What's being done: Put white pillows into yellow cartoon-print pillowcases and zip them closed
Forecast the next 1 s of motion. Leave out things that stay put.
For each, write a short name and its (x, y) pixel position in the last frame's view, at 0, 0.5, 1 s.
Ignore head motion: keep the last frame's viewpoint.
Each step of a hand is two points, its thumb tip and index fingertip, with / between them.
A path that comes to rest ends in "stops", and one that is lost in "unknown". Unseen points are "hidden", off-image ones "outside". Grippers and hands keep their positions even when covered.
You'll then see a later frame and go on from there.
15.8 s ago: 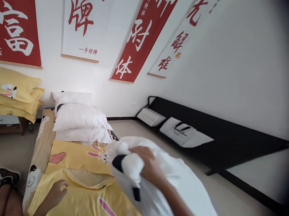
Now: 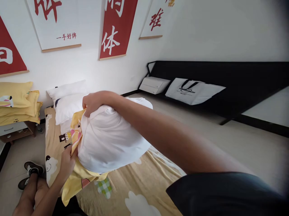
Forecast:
white pillow: (113, 137) (99, 133) (102, 122)
left hand: (77, 148)/(78, 146) (74, 141)/(75, 139) (75, 141)/(73, 133)
right hand: (89, 114)/(89, 109) (89, 104)/(89, 102) (105, 143)/(102, 142)

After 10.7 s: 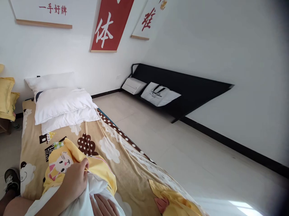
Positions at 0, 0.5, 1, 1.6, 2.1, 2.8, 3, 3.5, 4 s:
white pillow: hidden (83, 202) (81, 198) (75, 187) (77, 180) (81, 172) (83, 172) (85, 157) (91, 154)
yellow rabbit-print pillowcase: (84, 165) (84, 162) (82, 157) (85, 149) (90, 150) (82, 137) (80, 136) (76, 134) (73, 145)
left hand: (83, 172)/(88, 170) (81, 173)/(84, 169) (79, 166)/(80, 169) (67, 156)/(66, 157) (67, 150)/(69, 151) (64, 155)/(68, 151) (58, 153)/(61, 156) (58, 152)/(60, 154) (70, 173)/(72, 186)

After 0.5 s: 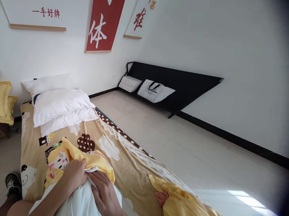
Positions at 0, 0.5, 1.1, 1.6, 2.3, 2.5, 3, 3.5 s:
white pillow: (84, 201) (81, 196) (75, 186) (77, 179) (81, 171) (83, 171) (84, 156) (90, 153)
yellow rabbit-print pillowcase: (84, 162) (81, 157) (84, 148) (88, 149) (81, 137) (78, 136) (74, 134) (71, 145)
left hand: (81, 172)/(84, 169) (79, 166)/(80, 168) (66, 156)/(65, 158) (66, 150)/(67, 151) (63, 156)/(67, 151) (57, 154)/(60, 157) (57, 153)/(59, 155) (69, 173)/(72, 185)
right hand: (92, 186)/(83, 179) (84, 214)/(82, 187) (84, 164)/(80, 155) (69, 187)/(72, 170) (72, 188)/(74, 164) (76, 185)/(63, 165) (87, 156)/(78, 140) (70, 147)/(65, 147)

